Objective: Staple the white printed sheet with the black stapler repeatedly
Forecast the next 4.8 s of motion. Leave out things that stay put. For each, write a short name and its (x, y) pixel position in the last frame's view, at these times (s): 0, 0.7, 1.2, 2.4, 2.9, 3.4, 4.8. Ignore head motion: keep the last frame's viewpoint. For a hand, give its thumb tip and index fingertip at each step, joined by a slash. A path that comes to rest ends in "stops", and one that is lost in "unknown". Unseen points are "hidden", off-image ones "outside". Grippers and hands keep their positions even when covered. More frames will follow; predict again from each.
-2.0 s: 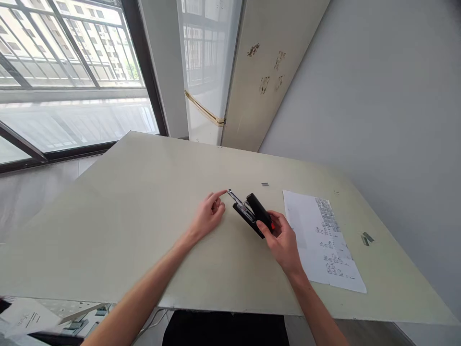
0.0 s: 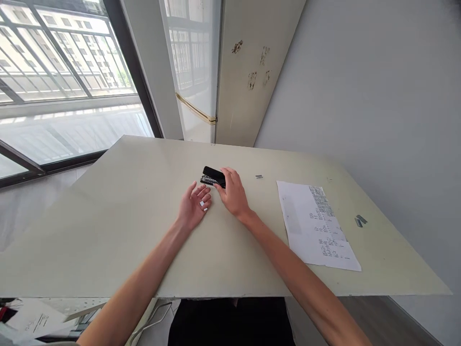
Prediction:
black stapler: (214, 178) (217, 175) (217, 175) (217, 175) (217, 175) (217, 175) (249, 180)
white printed sheet: (315, 223) (315, 223) (315, 223) (266, 240) (244, 240) (235, 243) (223, 242)
small strip of metal staples: (204, 206) (256, 208) (356, 223) stops
left hand: (201, 180)/(206, 190) (210, 182)/(230, 189) (211, 185)/(222, 187) (236, 211)/(235, 209) (240, 221)/(241, 215) (232, 214)/(228, 212) (225, 215)/(222, 211)
right hand: (217, 185)/(218, 174) (259, 212)/(257, 210) (354, 225)/(356, 224) (295, 250)/(294, 229) (276, 255)/(271, 237) (273, 225)/(267, 219) (247, 183)/(248, 177)

